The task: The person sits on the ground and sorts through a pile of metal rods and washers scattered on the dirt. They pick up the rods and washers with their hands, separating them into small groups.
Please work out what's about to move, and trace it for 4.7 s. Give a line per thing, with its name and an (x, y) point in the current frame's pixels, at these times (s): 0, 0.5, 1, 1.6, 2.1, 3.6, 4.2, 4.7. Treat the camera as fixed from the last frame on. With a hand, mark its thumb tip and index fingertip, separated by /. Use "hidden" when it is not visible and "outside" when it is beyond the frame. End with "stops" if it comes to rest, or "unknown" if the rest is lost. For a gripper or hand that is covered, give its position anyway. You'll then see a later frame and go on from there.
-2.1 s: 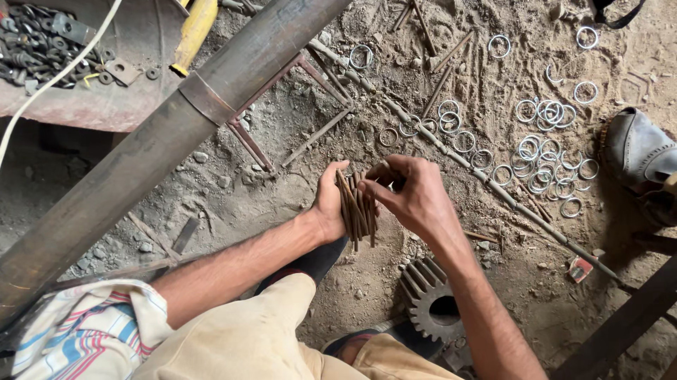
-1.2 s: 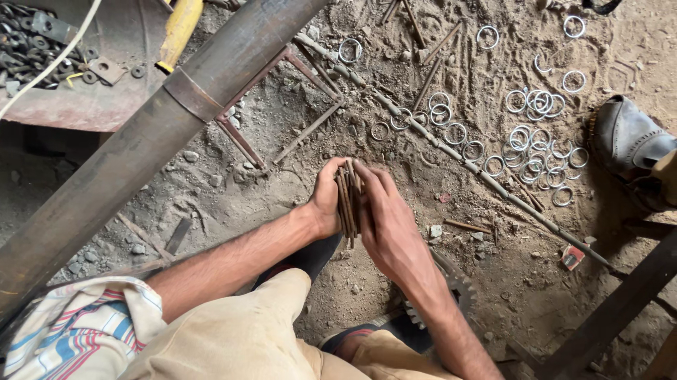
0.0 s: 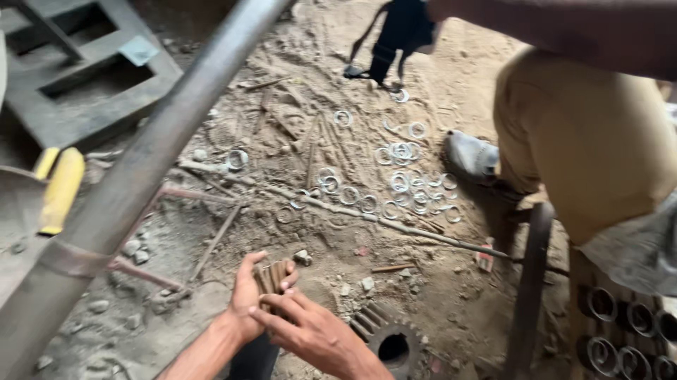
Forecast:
bundle of rusty metal rods: (273, 283) (281, 310) (291, 301) (327, 271) (313, 264) (225, 304) (229, 292) (236, 273)
short rusty metal rod: (310, 169) (310, 169) (310, 169) (310, 169) (310, 169) hidden (318, 179) (283, 186)
left hand: (263, 255)/(284, 273) (260, 249)/(310, 274) (283, 262)/(305, 269) (352, 275)/(346, 258) (326, 263)/(327, 256) (243, 272)/(239, 276) (240, 254)/(234, 264) (240, 224)/(238, 240)
right hand: (278, 341)/(259, 313) (274, 360)/(281, 269) (285, 363)/(296, 266) (348, 255)/(323, 235) (366, 258)/(318, 260) (334, 170)/(312, 163) (329, 171)/(331, 167) (284, 201)/(277, 185)

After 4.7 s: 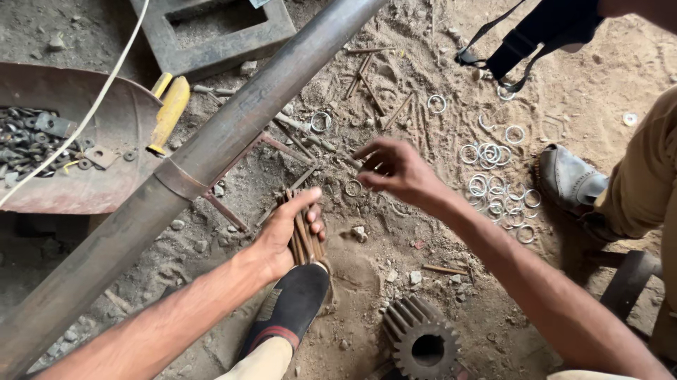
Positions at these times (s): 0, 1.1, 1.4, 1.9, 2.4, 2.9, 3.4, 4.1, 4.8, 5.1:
bundle of rusty metal rods: (304, 232) (310, 222) (307, 236) (304, 234) (304, 224) (301, 227) (305, 231) (306, 248) stops
short rusty metal rod: (372, 94) (372, 94) (372, 94) (372, 94) (369, 86) (362, 94) (326, 227) hidden hidden hidden
left hand: (318, 189)/(312, 202) (297, 179)/(318, 192) (315, 199)/(314, 202) (310, 198)/(308, 202) (291, 179)/(307, 198) (262, 180)/(307, 197) (270, 183)/(312, 203) (281, 191)/(332, 218) (284, 188)/(335, 218) (288, 190)/(334, 217)
right hand: (362, 177)/(358, 159) (336, 193)/(332, 187) (389, 133)/(385, 129) (367, 89)/(374, 71) (366, 86)/(374, 80) (369, 100)/(370, 107) (323, 223)/(329, 227) (323, 308)/(301, 197) (317, 302)/(294, 204) (316, 296)/(288, 215)

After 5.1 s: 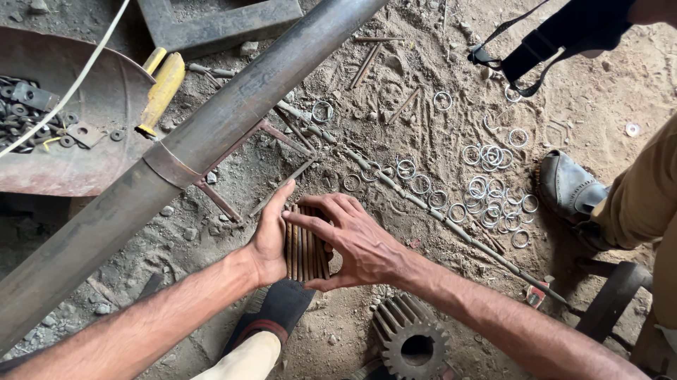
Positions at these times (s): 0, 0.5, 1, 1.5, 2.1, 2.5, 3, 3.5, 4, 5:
bundle of rusty metal rods: (306, 245) (302, 239) (299, 237) (296, 239) (294, 241) (291, 229) (298, 226) (292, 230) (279, 243) (273, 242)
short rusty metal rod: (403, 104) (403, 104) (404, 109) (415, 112) hidden hidden hidden hidden hidden hidden
left hand: (285, 183)/(331, 212) (284, 178)/(321, 217) (280, 177)/(317, 213) (277, 180)/(314, 214) (277, 179)/(315, 214) (259, 179)/(299, 202) (267, 175)/(306, 199) (275, 176)/(305, 206) (265, 190)/(295, 218) (259, 192)/(290, 218)
right hand: (308, 295)/(285, 209) (405, 95)/(391, 93) (408, 109)/(410, 101) (416, 103)/(419, 104) (443, 111)/(446, 117) (350, 176)/(343, 165) (342, 183)/(340, 184) (397, 72)/(392, 64) (363, 39)/(357, 39) (368, 61)/(366, 59)

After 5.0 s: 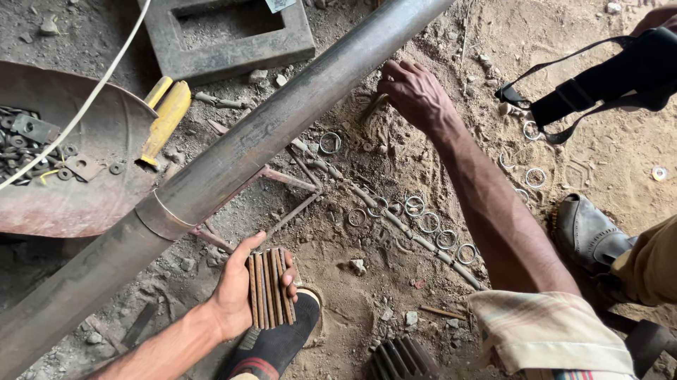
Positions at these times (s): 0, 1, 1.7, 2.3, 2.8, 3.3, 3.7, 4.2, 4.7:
bundle of rusty metal rods: (271, 288) (268, 297) (286, 275) (299, 260) (368, 266) (348, 280) (347, 295) (349, 307) (345, 350)
short rusty metal rod: (374, 106) (381, 107) (389, 102) (388, 218) (407, 271) (384, 308) hidden hidden hidden
short rusty metal rod: hidden hidden (385, 96) (395, 163) (408, 245) hidden hidden hidden hidden
left hand: (260, 234)/(290, 262) (254, 243)/(282, 270) (252, 199)/(278, 216) (289, 204)/(309, 225) (334, 208)/(375, 237) (331, 236)/(354, 251) (324, 233)/(362, 267) (367, 290)/(371, 291) (364, 320)/(374, 329)
right hand: (380, 93)/(379, 92) (404, 95)/(400, 100) (400, 97)/(403, 96) (399, 233)/(390, 222) (423, 286)/(423, 268) (376, 310)/(373, 276) (377, 321)/(361, 269) outside/(380, 262) outside/(355, 300)

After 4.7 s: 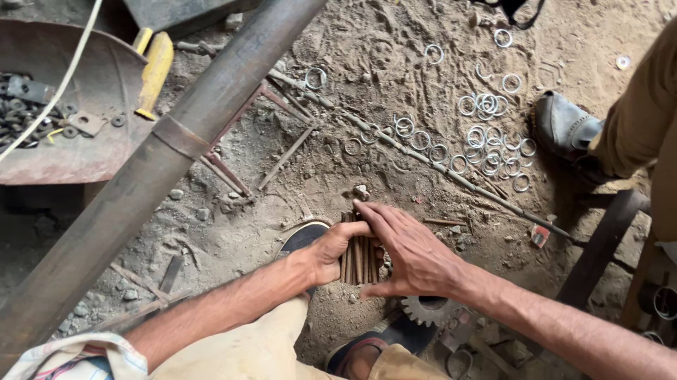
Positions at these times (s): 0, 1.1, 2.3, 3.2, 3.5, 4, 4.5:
bundle of rusty metal rods: (360, 251) (361, 256) (360, 260) (349, 262) (359, 245) (444, 265) outside
left hand: (372, 227)/(382, 236) (372, 229)/(383, 232) (368, 220)/(386, 229) (356, 224)/(372, 232) (366, 200)/(379, 212) (479, 247)/(483, 251) outside
right hand: (363, 299)/(361, 199) (359, 295)/(357, 208) (359, 295)/(340, 213) (358, 296)/(334, 212) (374, 272)/(374, 191) outside outside

